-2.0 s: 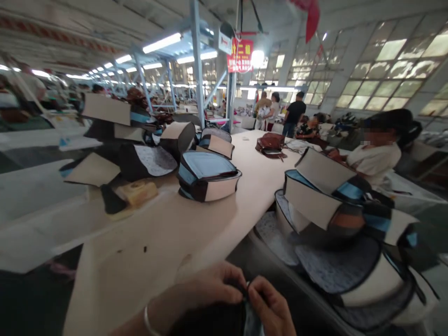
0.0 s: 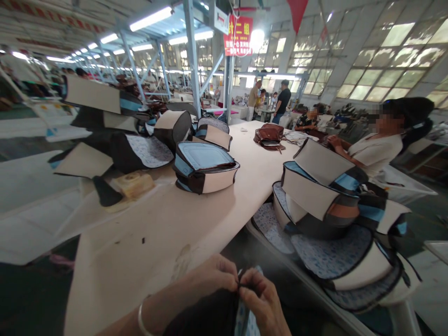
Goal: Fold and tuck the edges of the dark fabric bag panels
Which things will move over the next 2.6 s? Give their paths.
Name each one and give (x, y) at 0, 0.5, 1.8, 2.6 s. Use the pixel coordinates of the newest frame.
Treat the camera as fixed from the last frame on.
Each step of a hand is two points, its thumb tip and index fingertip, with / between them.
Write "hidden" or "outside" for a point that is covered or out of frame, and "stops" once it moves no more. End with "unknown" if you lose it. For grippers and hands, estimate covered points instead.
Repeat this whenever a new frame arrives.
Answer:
dark fabric bag panel with blue patterned lining: (217, 315) (209, 313) (213, 307) (233, 330)
left hand: (234, 286)/(235, 290) (236, 276)/(227, 288) (221, 279)/(226, 279) (253, 306)/(253, 298)
right hand: (243, 289)/(243, 291) (244, 299)/(230, 293) (246, 289)/(249, 299) (256, 302)/(260, 309)

